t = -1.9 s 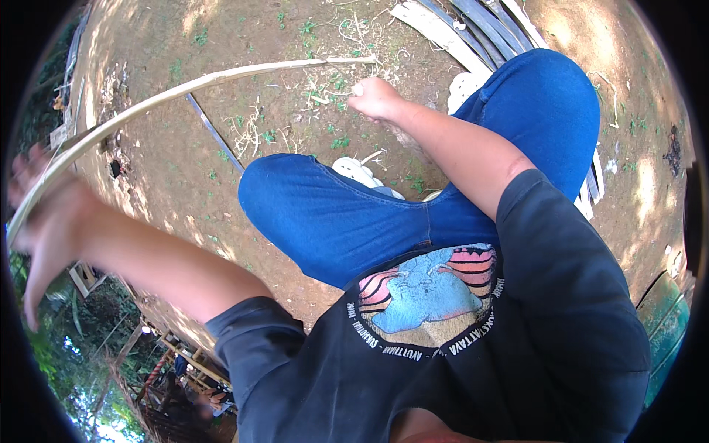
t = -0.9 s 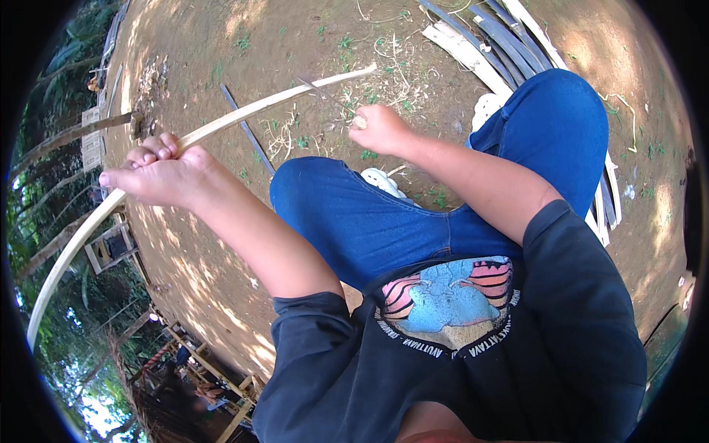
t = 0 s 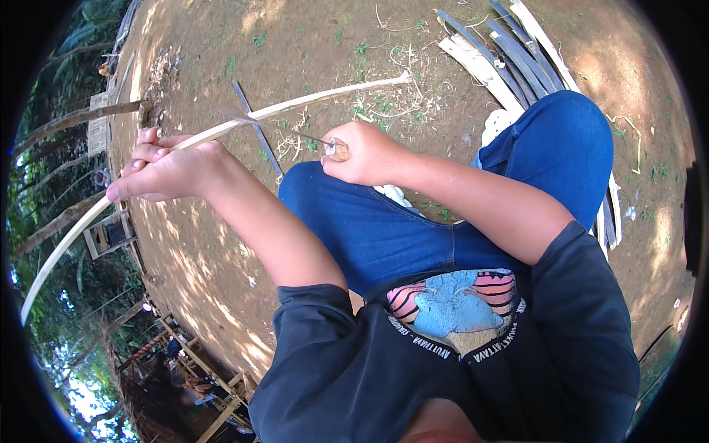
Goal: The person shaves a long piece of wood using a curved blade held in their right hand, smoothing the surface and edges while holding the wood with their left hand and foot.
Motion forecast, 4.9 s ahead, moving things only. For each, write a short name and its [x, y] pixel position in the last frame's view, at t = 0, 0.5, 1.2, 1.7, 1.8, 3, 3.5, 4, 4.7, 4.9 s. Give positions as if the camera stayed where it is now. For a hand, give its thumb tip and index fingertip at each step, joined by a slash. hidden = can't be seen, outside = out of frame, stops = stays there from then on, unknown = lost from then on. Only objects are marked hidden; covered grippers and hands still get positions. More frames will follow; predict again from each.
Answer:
long pale bamboo strip: [202, 137] [198, 137] [196, 136] [191, 132] [197, 120] [189, 119] [180, 135] [147, 158] [187, 149] [186, 147]
curved sickle with wooden handle: [321, 142] [323, 140] [316, 143] [290, 150] [335, 120] [289, 138] [310, 135] [394, 93] [281, 170] [334, 120]
left hand: [109, 217]/[138, 170] [83, 247]/[108, 186] [88, 217]/[121, 165] [74, 244]/[90, 188] [62, 258]/[72, 201] [30, 264]/[46, 219] [24, 270]/[39, 258] [35, 310]/[50, 308] [84, 226]/[107, 217] [87, 226]/[110, 222]
right hand: [327, 165]/[336, 159] [329, 164]/[334, 154] [319, 165]/[326, 159] [306, 168]/[313, 160] [329, 154]/[338, 148] [306, 159]/[317, 149] [324, 153]/[334, 148] [393, 113]/[400, 116] [291, 182]/[304, 172] [337, 135]/[347, 134]

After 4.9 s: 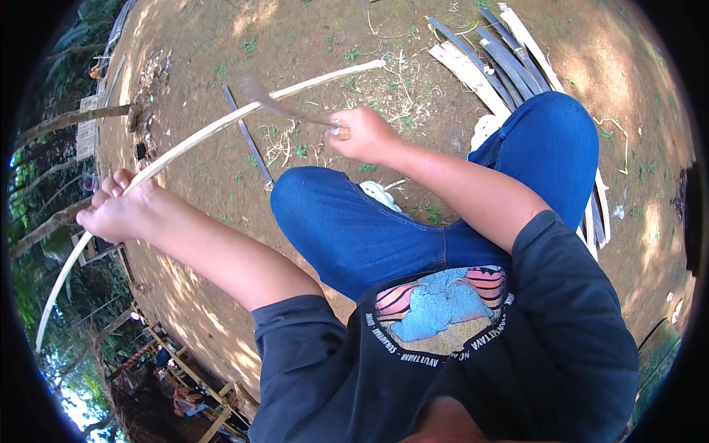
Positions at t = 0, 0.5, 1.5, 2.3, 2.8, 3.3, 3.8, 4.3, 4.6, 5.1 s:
long pale bamboo strip: [179, 148] [175, 149] [174, 155] [161, 163] [226, 151] [221, 153] [228, 148] [215, 138] [220, 121] [235, 116]
curved sickle with wooden handle: [325, 124] [352, 114] [322, 134] [362, 84] [360, 145] [384, 150] [391, 150] [388, 146] [376, 150] [420, 155]
left hand: [79, 227]/[102, 222] [65, 230]/[84, 227] [60, 242]/[75, 238] [130, 170]/[158, 159] [207, 141]/[237, 135] [210, 140]/[239, 132] [209, 139]/[238, 136] [207, 127]/[237, 124] [204, 113]/[232, 116] [207, 110]/[236, 117]
right hand: [327, 139]/[338, 137] [350, 129]/[356, 127] [332, 147]/[338, 142] [350, 101]/[361, 107] [353, 157]/[366, 153] [374, 159]/[384, 158] [383, 159]/[394, 156] [379, 159]/[391, 158] [370, 161]/[381, 157] [399, 163]/[409, 162]

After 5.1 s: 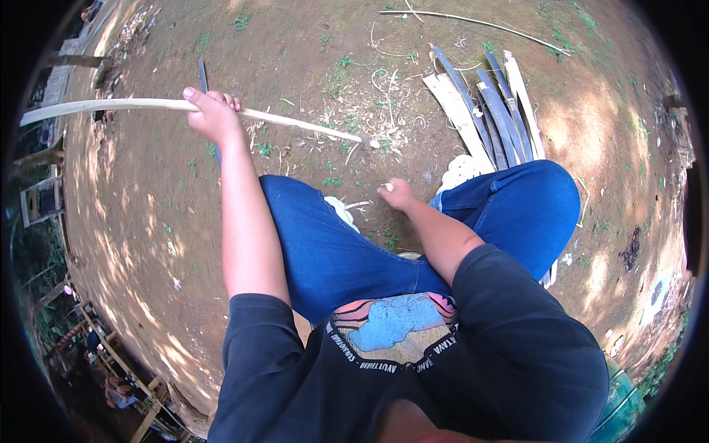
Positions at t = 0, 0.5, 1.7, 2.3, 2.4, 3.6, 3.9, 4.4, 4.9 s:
long pale bamboo strip: [211, 107] [216, 93] [221, 78] [221, 84] [224, 84] [236, 70] [230, 55] [80, 103] [87, 196]
curved sickle with wooden handle: [385, 181] [335, 155] [318, 138] [359, 157] [344, 153] [364, 159] [360, 144] [357, 114] [363, 121]
left hand: [181, 94]/[211, 109] [172, 75]/[194, 81] [198, 56]/[196, 67] [199, 62]/[199, 72] [200, 60]/[200, 68] [280, 61]/[283, 71] [268, 54]/[275, 76] [98, 108]/[162, 70] [43, 211]/[82, 183]
right hand: [363, 185]/[372, 185] [320, 166]/[332, 160] [311, 157]/[322, 158] [346, 167]/[354, 167] [333, 164]/[343, 165] [353, 169]/[362, 172] [347, 154]/[357, 156] [343, 150]/[334, 128] [356, 146]/[347, 133]

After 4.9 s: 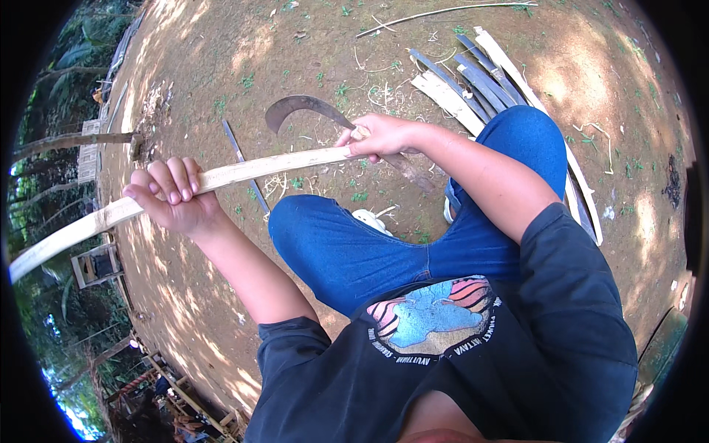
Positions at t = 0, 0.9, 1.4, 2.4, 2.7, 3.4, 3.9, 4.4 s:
long pale bamboo strip: [150, 199] [170, 189] [180, 185] [181, 183] [180, 171] [160, 185] [173, 186] [158, 153]
curved sickle with wooden handle: [350, 127] [339, 119] [318, 137] [351, 119] [353, 113] [378, 85] [337, 122] [393, 113]
left hand: [119, 203]/[148, 185] [84, 254]/[121, 246] [79, 283]/[109, 275] [53, 314]/[83, 307] [51, 289]/[87, 298] [60, 329]/[92, 328] [60, 315]/[96, 323] [58, 351]/[85, 355]
right hand: [349, 148]/[341, 141] [335, 135]/[347, 134] [327, 145]/[333, 141] [345, 140]/[352, 139] [347, 134]/[354, 132] [371, 102]/[377, 102] [336, 140]/[343, 137] [380, 125]/[386, 125]

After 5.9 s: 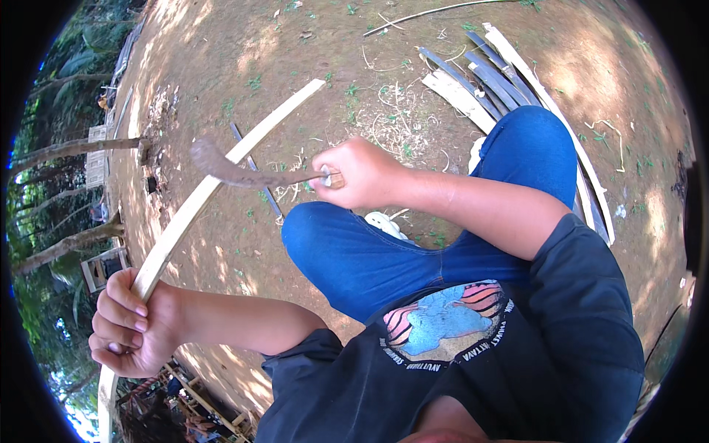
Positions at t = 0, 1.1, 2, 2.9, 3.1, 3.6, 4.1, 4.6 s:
long pale bamboo strip: [194, 202] [185, 198] [178, 194] [143, 213] [167, 212] [189, 191] [177, 175] [173, 214]
curved sickle with wooden handle: [314, 175] [345, 139] [362, 113] [381, 88] [339, 123] [326, 142] [386, 111] [384, 62]
left hand: [95, 356]/[127, 353] [69, 333]/[101, 339] [63, 325]/[89, 333] [75, 394]/[97, 392] [78, 375]/[102, 366] [78, 373]/[97, 363] [65, 371]/[88, 371] [100, 269]/[120, 240]
right hand: [326, 178]/[331, 172] [343, 154]/[348, 150] [352, 134]/[362, 133] [379, 109]/[384, 108] [335, 135]/[345, 133] [340, 149]/[343, 144] [384, 127]/[387, 126] [357, 74]/[374, 88]

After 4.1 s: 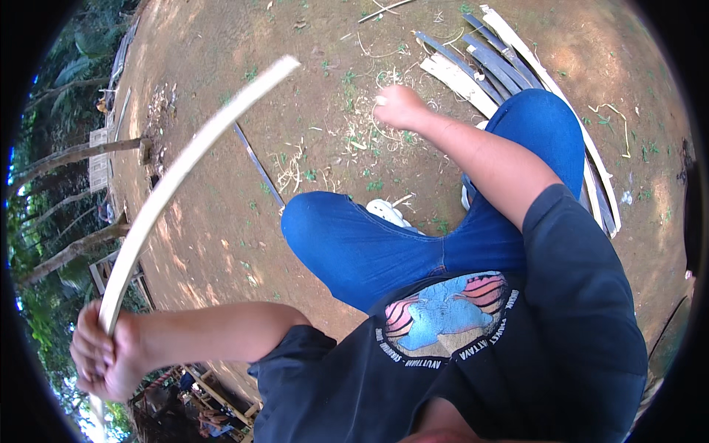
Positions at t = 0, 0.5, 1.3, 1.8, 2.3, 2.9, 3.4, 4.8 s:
long pale bamboo strip: [172, 179] [168, 219] [275, 95] [342, 20] [355, 6] [254, 100] [265, 150] [290, 100]
curved sickle with wooden handle: [379, 100] [372, 50] outside outside outside [376, 28] [282, 197] [386, 142]
left hand: [77, 377]/[99, 375] [104, 278]/[120, 249] [253, 123]/[267, 92] [294, 105]/[331, 81] [266, 56]/[281, 47] [85, 94]/[102, 81] [93, 238]/[111, 193] [181, 130]/[177, 84]
right hand: [377, 115]/[381, 115] [344, 64]/[363, 77] outside outside outside [336, 40]/[350, 51] [290, 206]/[310, 199] [377, 155]/[383, 158]

